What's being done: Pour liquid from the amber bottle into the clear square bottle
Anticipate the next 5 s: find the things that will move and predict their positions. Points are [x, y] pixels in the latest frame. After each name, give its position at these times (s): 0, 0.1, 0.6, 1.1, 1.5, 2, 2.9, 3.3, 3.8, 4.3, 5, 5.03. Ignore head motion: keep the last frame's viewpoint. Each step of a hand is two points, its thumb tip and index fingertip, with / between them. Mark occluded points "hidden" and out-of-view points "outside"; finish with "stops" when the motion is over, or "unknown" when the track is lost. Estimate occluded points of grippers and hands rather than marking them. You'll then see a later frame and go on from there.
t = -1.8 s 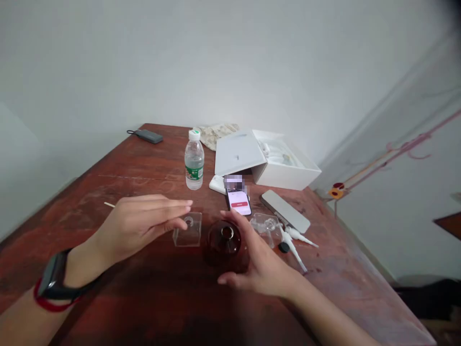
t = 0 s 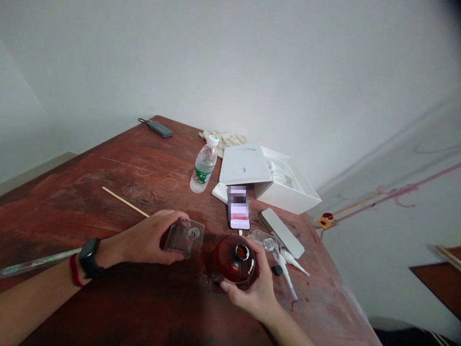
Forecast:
amber bottle: [236, 260] [238, 259] [240, 260] [238, 257] [235, 256] [235, 252] [233, 256] [226, 266] [226, 262] [226, 265] [229, 261] [229, 261]
clear square bottle: [184, 237] [186, 236] [187, 253] [188, 249] [188, 255] [188, 248] [187, 239] [183, 246] stops
left hand: [179, 257]/[188, 227] [182, 257]/[191, 226] [182, 278]/[197, 226] [191, 275]/[200, 226] [186, 290]/[200, 231] [188, 278]/[196, 233] [186, 262]/[197, 218] [181, 275]/[201, 219] [183, 268]/[202, 219] [180, 268]/[202, 224] [183, 273]/[199, 223] [183, 273]/[199, 224]
right hand: [224, 281]/[240, 241] [227, 280]/[243, 241] [232, 279]/[246, 241] [228, 274]/[243, 237] [224, 274]/[242, 230] [223, 274]/[244, 228] [219, 277]/[238, 237] [214, 291]/[232, 241] [215, 288]/[230, 238] [216, 290]/[226, 238] [218, 285]/[229, 235] [218, 285]/[230, 235]

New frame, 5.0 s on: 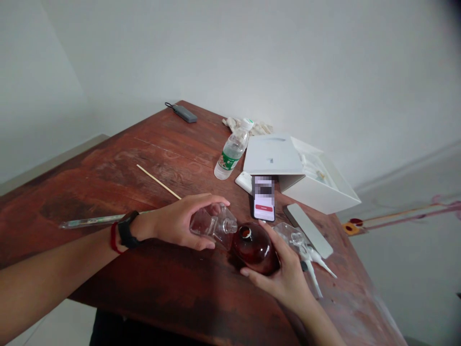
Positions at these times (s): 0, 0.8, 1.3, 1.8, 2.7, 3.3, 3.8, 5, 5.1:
amber bottle: [255, 247] [253, 250] [253, 255] [256, 260] [258, 259] stops
clear square bottle: [213, 222] [212, 227] [211, 230] [212, 235] stops
left hand: [214, 249]/[230, 206] [209, 247]/[233, 209] [209, 255]/[230, 216] [210, 258]/[231, 220] [209, 257]/[231, 219] [210, 257]/[231, 220] [210, 257]/[232, 219] [208, 257]/[228, 220] [208, 257]/[228, 221]
right hand: [242, 267]/[257, 222] [242, 270]/[253, 224] [245, 279]/[252, 229] [251, 285]/[253, 232] [255, 285]/[254, 230] [257, 284]/[254, 229] [258, 287]/[253, 229] [259, 285]/[250, 227] [259, 284]/[250, 226]

